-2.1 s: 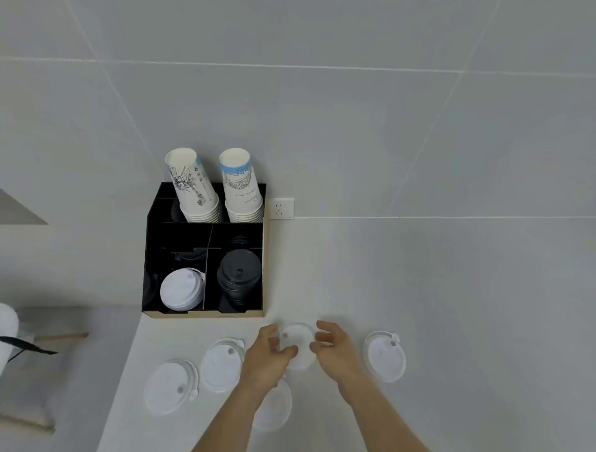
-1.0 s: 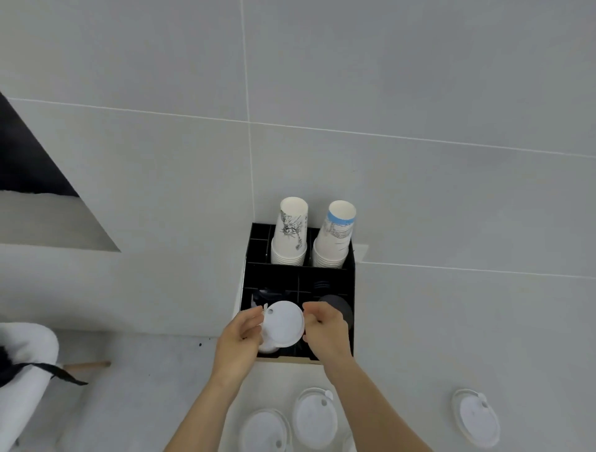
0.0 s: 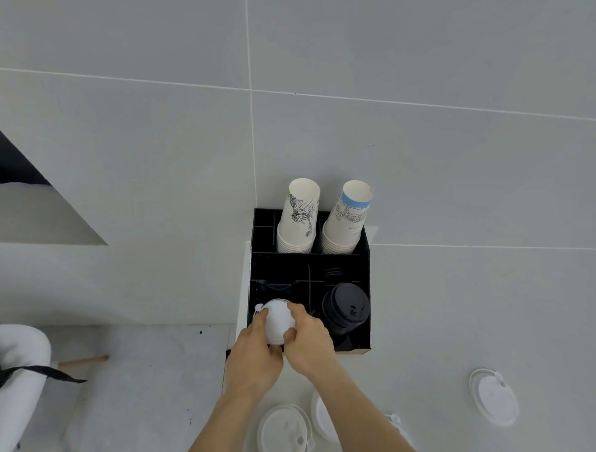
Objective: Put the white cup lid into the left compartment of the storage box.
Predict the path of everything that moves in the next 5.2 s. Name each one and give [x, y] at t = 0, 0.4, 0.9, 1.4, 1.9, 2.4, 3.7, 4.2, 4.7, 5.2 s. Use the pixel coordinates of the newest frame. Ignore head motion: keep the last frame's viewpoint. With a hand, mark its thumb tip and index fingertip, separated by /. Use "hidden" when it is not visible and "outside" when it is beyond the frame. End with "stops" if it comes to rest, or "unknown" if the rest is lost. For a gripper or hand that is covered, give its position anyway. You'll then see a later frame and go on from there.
white cup lid: [325, 417] [325, 417] [335, 409] [331, 378] [282, 316] [277, 317] [277, 326] [277, 326] [277, 326] hidden
white cup lid: [284, 431] [284, 431] [284, 431] [284, 431] [284, 431] [284, 431] [284, 431] [283, 442] [282, 384] [278, 319]
left hand: [274, 343]/[268, 307] [268, 362]/[272, 332] [331, 415]/[317, 383] [307, 393]/[316, 369] [258, 332]/[263, 307] [265, 340]/[267, 307] [254, 391]/[257, 367] [254, 441]/[250, 417] [251, 387]/[254, 366] [255, 328]/[256, 303]
right hand: [292, 329]/[291, 301] [328, 341]/[318, 328] [364, 402]/[356, 386] [363, 372]/[352, 361] [311, 315]/[301, 302] [295, 317]/[287, 301] [315, 381]/[304, 375] [319, 428]/[308, 416] [314, 376]/[305, 366] [303, 316]/[296, 303]

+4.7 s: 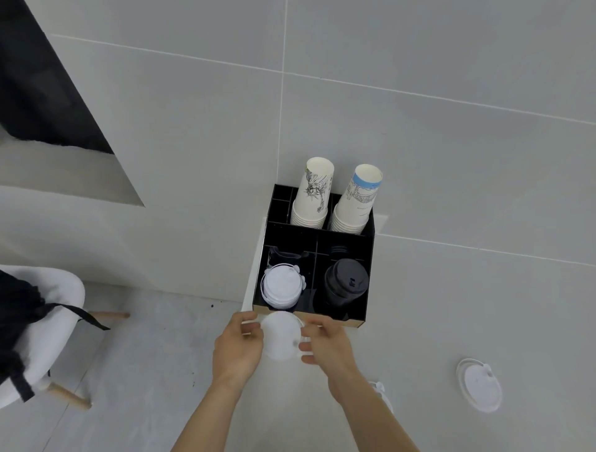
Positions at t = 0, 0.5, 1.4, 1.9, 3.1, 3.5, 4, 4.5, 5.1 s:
white cup lid: [281, 336] [284, 280] [283, 281] [287, 282] [289, 288] [289, 288] hidden hidden hidden
white cup lid: [382, 396] hidden hidden hidden [388, 418] [369, 356] [296, 280] [283, 282] [284, 284]
left hand: [254, 330]/[259, 314] [264, 284]/[267, 264] [269, 290]/[270, 270] [273, 298]/[272, 273] [391, 425]/[366, 400] [371, 358]/[349, 339] [294, 288]/[284, 271] [279, 291]/[270, 271] [285, 292]/[276, 265]
right hand: [309, 331]/[303, 322] [307, 281]/[302, 269] [306, 281]/[301, 268] [318, 285]/[311, 270] [395, 422]/[396, 403] [383, 356]/[384, 344] [315, 284]/[308, 271] [296, 285]/[297, 268] [295, 288]/[295, 259]

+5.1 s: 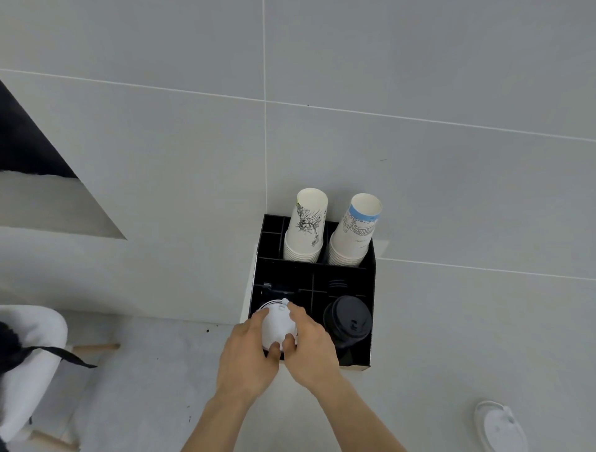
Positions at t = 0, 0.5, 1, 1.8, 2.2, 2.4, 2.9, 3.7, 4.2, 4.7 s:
white cup lid: [501, 429] [501, 429] [501, 429] [505, 433] [492, 409] [469, 378] [351, 332] [275, 323] stops
left hand: [278, 340]/[267, 308] [278, 343]/[273, 311] [424, 383]/[419, 352] outside/[507, 425] [513, 441]/[490, 397] [481, 407]/[461, 364] [341, 360]/[339, 325] [263, 344]/[262, 312] [267, 340]/[259, 314] [272, 339]/[260, 310]
right hand: [289, 334]/[288, 300] [312, 334]/[305, 309] [466, 382]/[456, 368] outside/[534, 422] [538, 426]/[529, 402] [518, 392]/[507, 374] [389, 331]/[381, 318] [293, 325]/[288, 306] [289, 334]/[287, 310] [285, 339]/[286, 311]

